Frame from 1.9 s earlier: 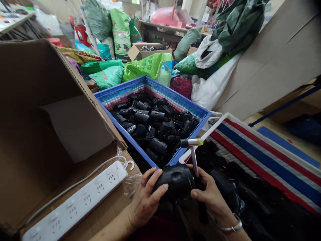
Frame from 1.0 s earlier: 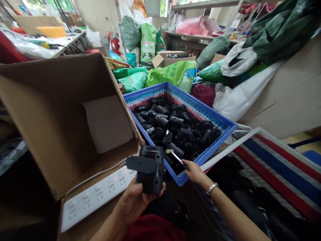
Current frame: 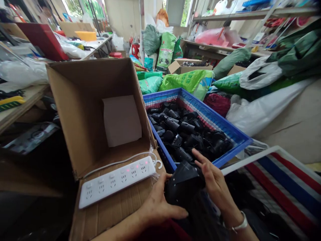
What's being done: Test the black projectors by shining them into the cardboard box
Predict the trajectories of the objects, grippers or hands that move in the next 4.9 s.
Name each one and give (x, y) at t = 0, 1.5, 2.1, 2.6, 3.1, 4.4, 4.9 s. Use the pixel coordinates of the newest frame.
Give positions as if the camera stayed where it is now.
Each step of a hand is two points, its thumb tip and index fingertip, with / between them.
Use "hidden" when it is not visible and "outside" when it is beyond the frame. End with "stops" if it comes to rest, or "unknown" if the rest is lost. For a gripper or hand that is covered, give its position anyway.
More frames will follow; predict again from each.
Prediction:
black projector with bracket: hidden hidden hidden (178, 139) (169, 137) (152, 155) (129, 142)

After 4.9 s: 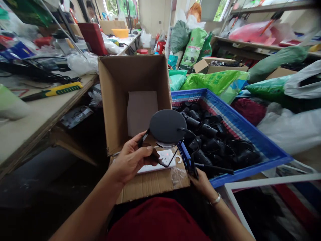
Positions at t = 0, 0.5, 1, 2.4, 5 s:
black projector with bracket: (168, 129) (127, 128) (123, 133) (130, 136) hidden
left hand: (154, 148)/(153, 132) (119, 149)/(118, 136) (119, 146)/(115, 137) (121, 146)/(118, 133) unknown
right hand: (188, 172)/(189, 173) (166, 154)/(167, 154) (163, 158)/(162, 160) (162, 157)/(162, 157) unknown

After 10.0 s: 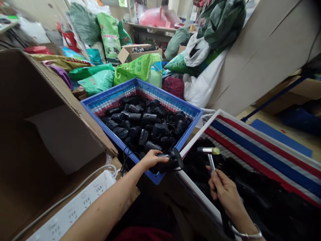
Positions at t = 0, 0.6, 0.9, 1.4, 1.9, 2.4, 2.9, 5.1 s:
small mallet with yellow tip: (215, 177) (202, 171) (199, 170) (190, 167) (197, 174) (188, 189) (191, 171) hidden
black projector with bracket: (168, 161) (152, 159) (148, 164) (160, 179) (161, 177) (158, 173) (168, 180) (166, 155)
left hand: (169, 158)/(165, 155) (138, 149)/(159, 163) (134, 155)/(156, 174) (153, 181)/(158, 174) (163, 192)/(154, 164) (157, 181)/(152, 164) (152, 167)/(157, 168) (163, 145)/(161, 147)
right hand: (210, 173)/(205, 168) (194, 171)/(192, 166) (187, 174)/(187, 166) (175, 173)/(177, 159) (182, 177)/(181, 171) (171, 199)/(176, 186) (179, 173)/(178, 165) unknown

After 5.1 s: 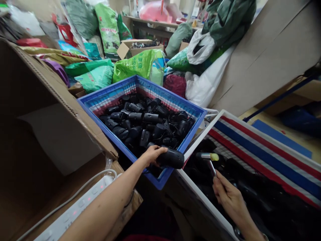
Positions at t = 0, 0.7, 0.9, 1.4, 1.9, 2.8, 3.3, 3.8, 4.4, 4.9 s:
small mallet with yellow tip: hidden (192, 184) (192, 189) (188, 198) (186, 201) (225, 216) (211, 176) (206, 163) (151, 157) (151, 157)
black projector with bracket: (170, 159) (160, 177) (160, 179) (162, 196) (150, 169) (175, 198) hidden hidden hidden hidden
black projector with bracket: hidden hidden hidden hidden hidden hidden hidden hidden (130, 134) (119, 127)
left hand: (167, 148)/(164, 150) (154, 202)/(148, 165) (154, 203)/(148, 166) (150, 211)/(141, 175) (152, 191)/(140, 163) (160, 218)/(167, 177) (169, 226)/(162, 171) (131, 224)/(133, 190) (112, 213)/(116, 189) unknown

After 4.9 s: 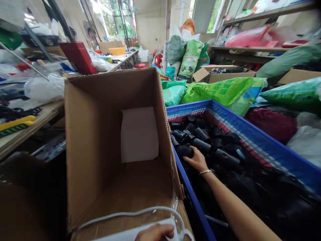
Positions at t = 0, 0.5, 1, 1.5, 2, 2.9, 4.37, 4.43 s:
black projector with bracket: (185, 152) outside hidden outside outside hidden outside outside

